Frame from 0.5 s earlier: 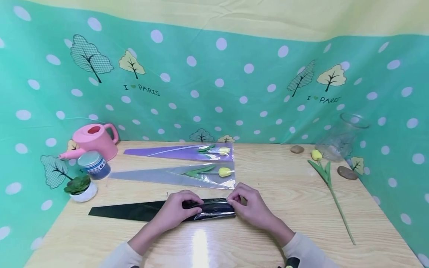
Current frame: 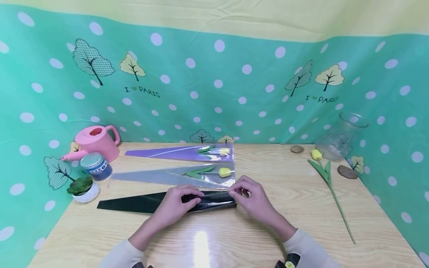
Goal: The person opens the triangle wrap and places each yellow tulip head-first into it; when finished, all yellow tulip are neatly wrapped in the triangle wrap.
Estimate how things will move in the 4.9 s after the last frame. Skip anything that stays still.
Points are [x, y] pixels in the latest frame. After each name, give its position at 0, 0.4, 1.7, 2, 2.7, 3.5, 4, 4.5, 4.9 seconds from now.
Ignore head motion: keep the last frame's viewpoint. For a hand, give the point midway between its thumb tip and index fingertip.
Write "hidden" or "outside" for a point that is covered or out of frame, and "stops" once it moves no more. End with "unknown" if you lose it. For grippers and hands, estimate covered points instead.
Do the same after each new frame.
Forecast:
black triangle wrap: [168, 202] [168, 197] [168, 194] stops
yellow tulip: [332, 191] [332, 191] [332, 188] [320, 182] [290, 165] [260, 176] [250, 181] [244, 181] [246, 190]
left hand: [200, 200] [200, 191] stops
right hand: [228, 194] [269, 169] [333, 188] unknown

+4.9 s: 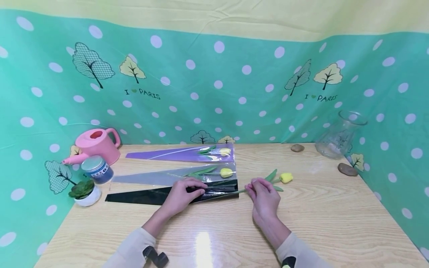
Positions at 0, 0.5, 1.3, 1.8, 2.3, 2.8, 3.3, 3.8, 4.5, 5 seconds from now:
yellow tulip: [248, 190] [248, 190] [245, 188] [241, 187] [233, 189] [226, 189] [224, 195] [223, 196] [224, 194] [214, 192]
right hand: [253, 180] [273, 180] [268, 179] [265, 177] [255, 182] [248, 184] [256, 176] [263, 186] [261, 188] [252, 186]

